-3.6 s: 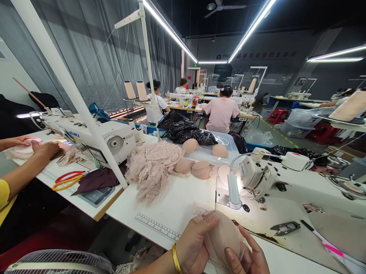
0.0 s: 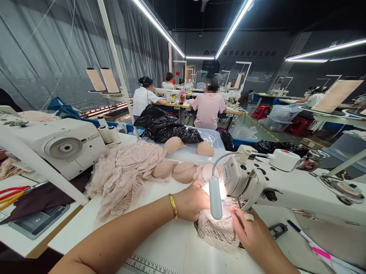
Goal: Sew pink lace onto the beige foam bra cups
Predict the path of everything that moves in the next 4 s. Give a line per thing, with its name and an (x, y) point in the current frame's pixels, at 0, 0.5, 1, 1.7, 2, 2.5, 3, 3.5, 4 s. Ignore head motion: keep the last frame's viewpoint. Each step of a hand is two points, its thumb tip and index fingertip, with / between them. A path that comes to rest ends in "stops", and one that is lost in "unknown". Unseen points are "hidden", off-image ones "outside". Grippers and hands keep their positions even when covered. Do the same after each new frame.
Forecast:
beige foam bra cup with pink lace: (218, 221) (218, 221) (216, 215) (221, 215) (223, 217) (219, 215) stops
right hand: (234, 216)/(227, 210) (236, 218)/(228, 211) (229, 221)/(224, 229) (241, 218)/(245, 232) (239, 223)/(242, 238) (231, 220)/(220, 209) (229, 219)/(220, 205) (235, 217)/(230, 215) (235, 216)/(231, 214)

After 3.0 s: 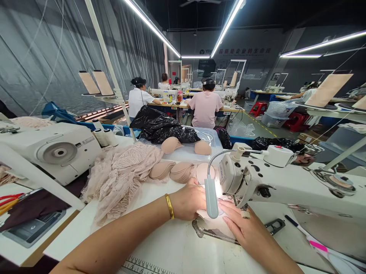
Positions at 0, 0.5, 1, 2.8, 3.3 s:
beige foam bra cup with pink lace: (216, 213) (216, 211) (217, 211) (211, 197) (207, 189)
right hand: (228, 218)/(218, 204) (233, 215)/(228, 213) (233, 214)/(229, 212) (225, 223)/(216, 219) (226, 218)/(219, 212)

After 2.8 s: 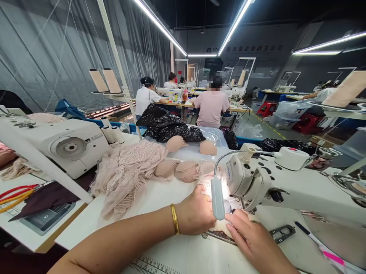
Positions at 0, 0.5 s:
beige foam bra cup with pink lace: (216, 198) (212, 189)

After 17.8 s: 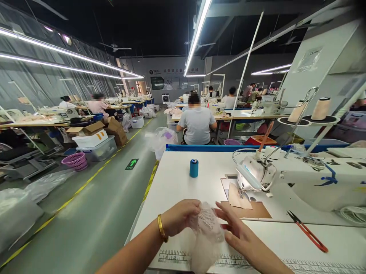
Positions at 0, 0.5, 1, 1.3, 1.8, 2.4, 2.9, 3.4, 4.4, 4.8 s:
pale pink lace cup panel: hidden (217, 233) (217, 231) (233, 231) (247, 222) (247, 221) (248, 221) (248, 221) (252, 222) (248, 220)
right hand: (227, 232)/(218, 207) (231, 202)/(230, 199) (234, 217)/(232, 205) (252, 208)/(245, 199) (265, 201)/(259, 197) (265, 201)/(260, 194) (266, 197)/(260, 194) (264, 199)/(260, 195) (268, 200)/(265, 198) (264, 201)/(261, 197)

